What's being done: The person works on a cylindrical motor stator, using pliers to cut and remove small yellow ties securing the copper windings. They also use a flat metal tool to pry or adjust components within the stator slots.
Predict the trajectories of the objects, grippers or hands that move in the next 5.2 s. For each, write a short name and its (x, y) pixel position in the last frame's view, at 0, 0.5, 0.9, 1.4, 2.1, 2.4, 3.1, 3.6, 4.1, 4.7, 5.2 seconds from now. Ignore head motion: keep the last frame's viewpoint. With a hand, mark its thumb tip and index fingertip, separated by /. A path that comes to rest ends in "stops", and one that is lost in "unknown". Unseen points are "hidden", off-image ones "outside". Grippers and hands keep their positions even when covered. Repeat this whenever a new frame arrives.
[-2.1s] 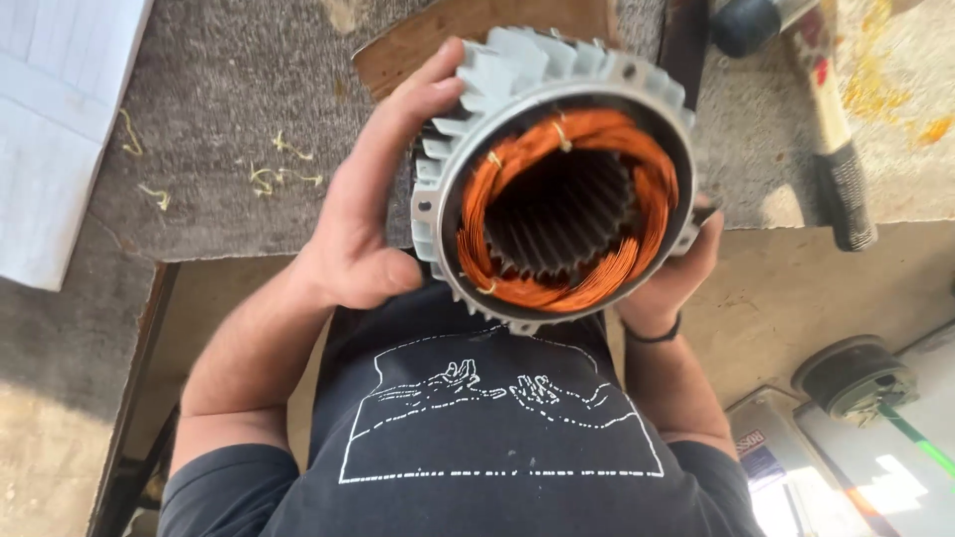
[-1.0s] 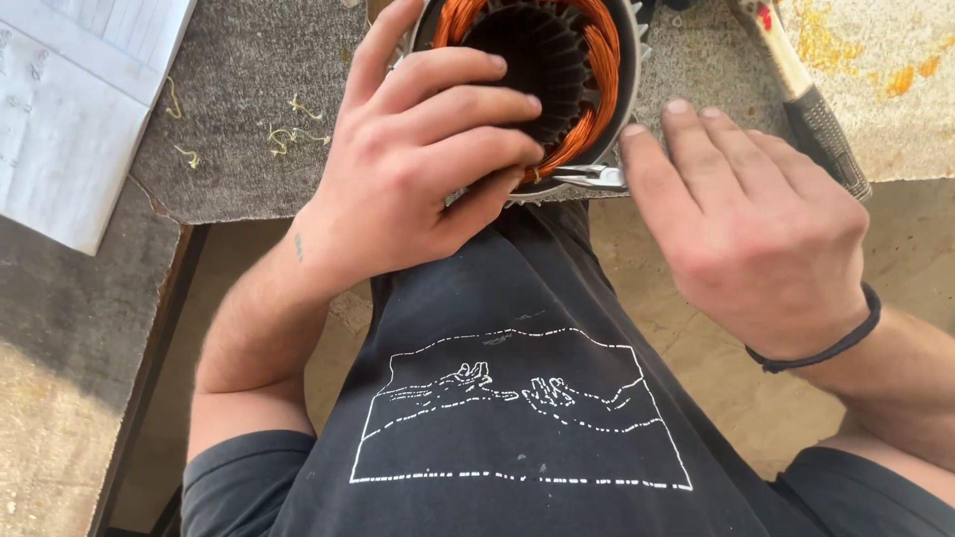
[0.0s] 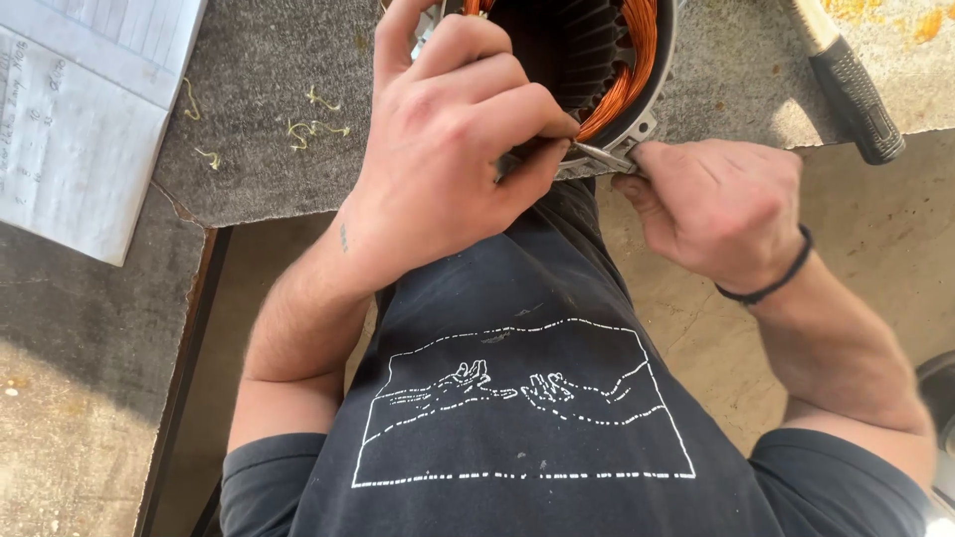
motor stator with copper windings: (560, 52) (563, 49) (558, 69) (558, 69) (596, 78) (591, 78) (587, 69) (588, 62) (591, 61) stops
needle-nose pliers: (612, 158) (576, 228) (567, 232) (625, 168) (612, 157) (632, 160) (634, 152) (615, 163) (612, 161) (629, 164) (637, 161)
left hand: (537, 146)/(549, 139) (520, 183)/(560, 150) (404, 206)/(412, 205) (458, 175)/(450, 108) (527, 139)/(545, 127) (526, 138)/(547, 129) (514, 136)/(534, 128) (515, 148)/(537, 129) (520, 144)/(542, 127) (525, 142)/(532, 132) (527, 145)/(532, 138)
right hand: (631, 172)/(641, 159) (564, 228)/(580, 214) (588, 239)/(582, 212) (699, 179)/(684, 142) (697, 177)/(703, 169) (689, 155)/(689, 148) (701, 153)/(672, 109) (694, 184)/(676, 145) (694, 178)/(676, 151) (656, 164)/(670, 143) (665, 171)/(690, 135)

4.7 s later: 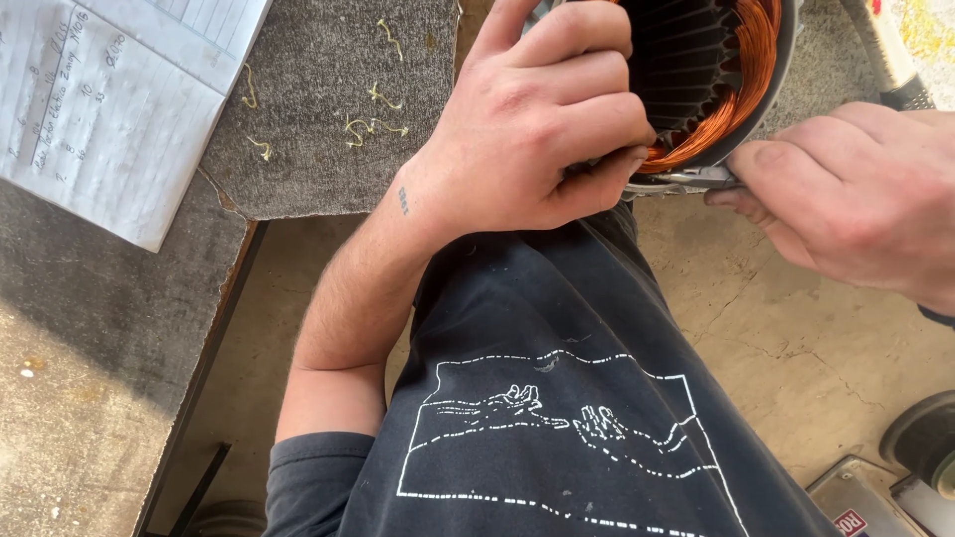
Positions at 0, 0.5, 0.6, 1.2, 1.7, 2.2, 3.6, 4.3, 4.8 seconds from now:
motor stator with copper windings: (686, 72) (683, 74) (674, 75) (716, 26) stops
needle-nose pliers: (701, 179) (705, 177) (704, 177) (675, 278) (708, 294) (798, 154) (694, 198) (669, 249) (667, 238)
small yellow tie: hidden hidden hidden hidden (532, 236) (350, 60) stops
left hand: (605, 149)/(616, 139) (607, 152)/(615, 146) (605, 153)/(614, 148) (638, 329)/(665, 270) (522, 225)/(518, 229) (290, 75)/(306, 73) (630, 201)/(627, 145) (399, 150)/(389, 154) (409, 111)/(381, 110)
right hand: (730, 182)/(751, 162) (735, 189)/(768, 154) (730, 196)/(771, 162) (673, 303)/(669, 279) (721, 314)/(689, 284) (865, 184)/(908, 172) (742, 239)/(729, 195) (678, 275)/(660, 249) (663, 264)/(646, 249)

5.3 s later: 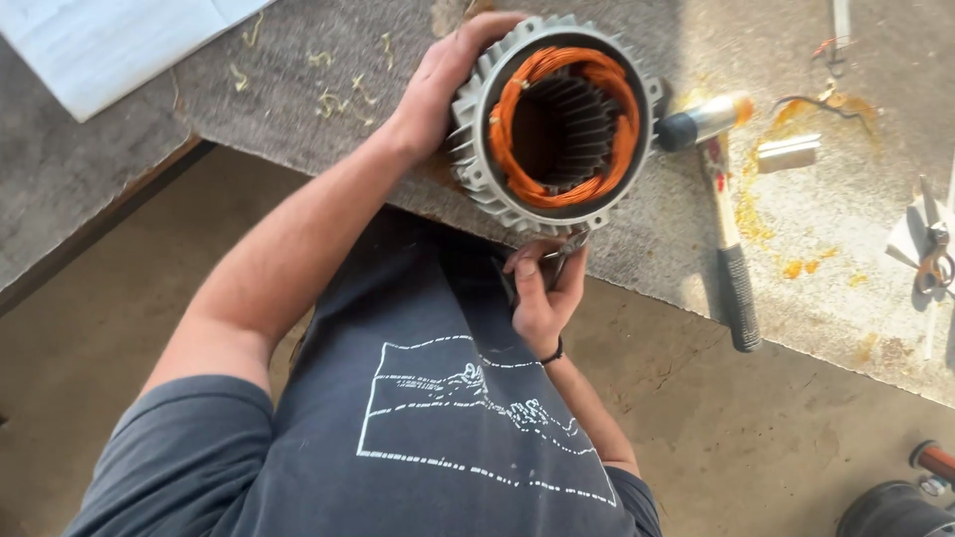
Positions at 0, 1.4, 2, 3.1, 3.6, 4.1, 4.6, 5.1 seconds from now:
motor stator with copper windings: (555, 128) (550, 105) (539, 142) (539, 139) (530, 149) (525, 155) (522, 162) (511, 169)
needle-nose pliers: (564, 251) (558, 231) (540, 204) (531, 190) (526, 187) (534, 194) (531, 192) (486, 207)
left hand: (474, 26)/(536, 24) (485, 127)/(501, 117) (489, 133)/(512, 136) (488, 126)/(516, 143) (487, 131)/(510, 144) (473, 161)/(506, 152) (465, 152)/(511, 158) (468, 153)/(504, 138)
right hand: (534, 257)/(570, 224) (562, 237)/(567, 204) (571, 235)/(574, 229) (560, 220)/(581, 191) (564, 227)/(587, 191) (559, 233)/(589, 188) (557, 243)/(582, 204) (539, 228)/(560, 197)

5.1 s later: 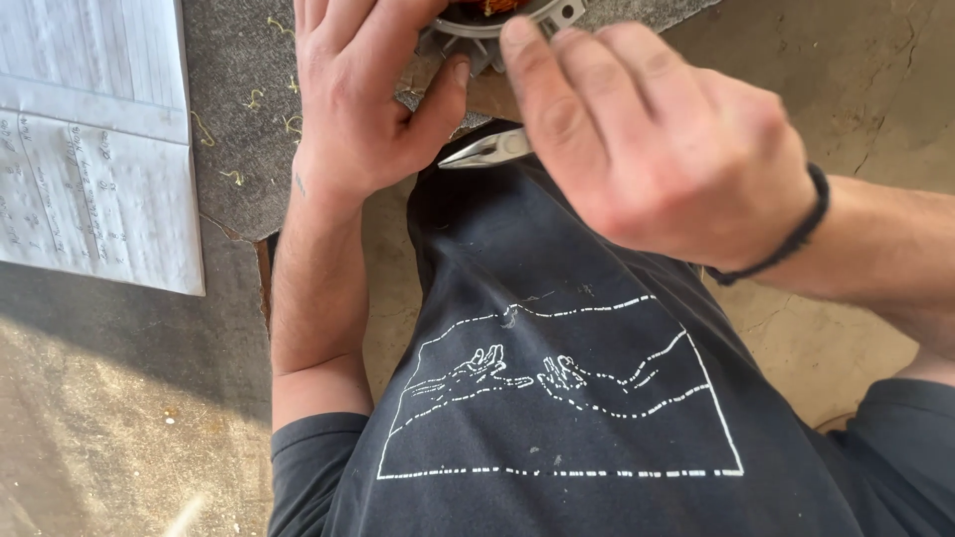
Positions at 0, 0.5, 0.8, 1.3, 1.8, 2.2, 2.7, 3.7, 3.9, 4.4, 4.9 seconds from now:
motor stator with copper windings: (489, 21) outside outside outside outside outside outside outside outside outside outside
needle-nose pliers: (498, 146) (632, 96) (567, 92) (567, 96) (575, 107) (578, 100) (548, 91) (585, 177) (594, 145) (609, 26) (562, 69)
small yellow tie: (481, 27) (481, 27) (481, 27) hidden hidden hidden (487, 57) hidden hidden hidden hidden
left hand: (435, 71)/(436, 6) (452, 75)/outside (475, 80)/(458, 31) (473, 91)/(491, 44) (480, 113)/(516, 60) (518, 111)/(507, 13) (471, 51)/(482, 15) (412, 53)/(432, 30) (404, 61)/(411, 47) (385, 159)/(376, 159) (288, 157)/(267, 143)
right hand: (597, 72)/outside (650, 129)/(619, 136) (589, 117)/(569, 145) (596, 94)/(573, 157) (588, 103)/(587, 174) (568, 139)/(601, 170) (542, 107)/(587, 100) (584, 216)/(560, 196) (614, 194)/(584, 199) (637, 49)/(586, 60) (609, 93)/(591, 96)

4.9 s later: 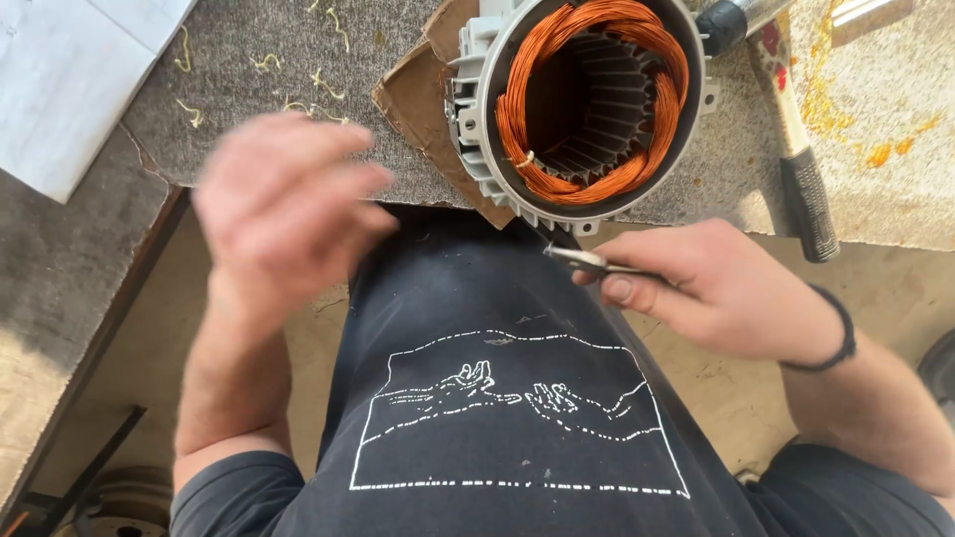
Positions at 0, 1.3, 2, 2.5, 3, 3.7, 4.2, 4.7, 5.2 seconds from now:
motor stator with copper windings: (582, 104) hidden hidden (523, 174) (542, 154) (624, 69) (657, 91) (576, 130) (503, 162)
needle-nose pliers: (588, 261) hidden (566, 187) (549, 209) (549, 294) (524, 258) (564, 214) (604, 171) (645, 127)

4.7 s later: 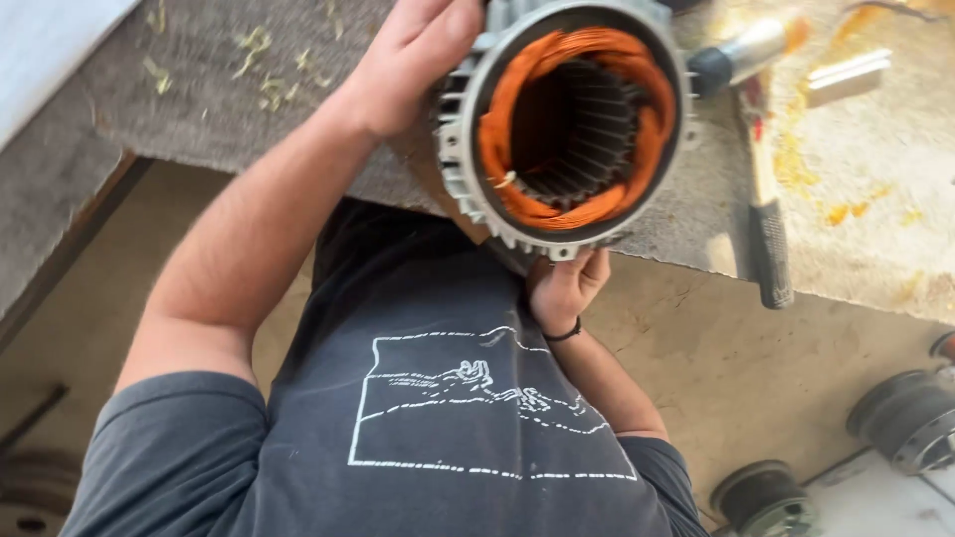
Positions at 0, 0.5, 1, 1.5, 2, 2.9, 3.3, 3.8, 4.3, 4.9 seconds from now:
motor stator with copper windings: (567, 125) (492, 137) (483, 142) (482, 115) (473, 117) (475, 120) (476, 132) (479, 143) stops
needle-nose pliers: (586, 171) (631, 138) (639, 324) (508, 240) (497, 232) (474, 237) (464, 241) (481, 272) (427, 282) (497, 237)
small yellow tie: (504, 180) (504, 180) (504, 180) hidden hidden hidden hidden (468, 256) hidden hidden
left hand: (466, 10)/(493, 11) (342, 156)/(384, 49) (412, 253)/(425, 177) (447, 228)/(466, 203) (438, 224)/(464, 203) (436, 227)/(455, 209) (436, 228)/(448, 216) (434, 248)/(451, 216) (322, 202)/(332, 223) (272, 91)/(293, 74)
right hand: (593, 251)/(588, 240) (592, 181)/(586, 156) (617, 299)/(621, 263) (566, 274)/(547, 198) (550, 277)/(534, 198) (518, 260)/(501, 210) (507, 255)/(489, 233) (492, 273)/(498, 262) (473, 292)/(445, 267) (554, 276)/(519, 216)

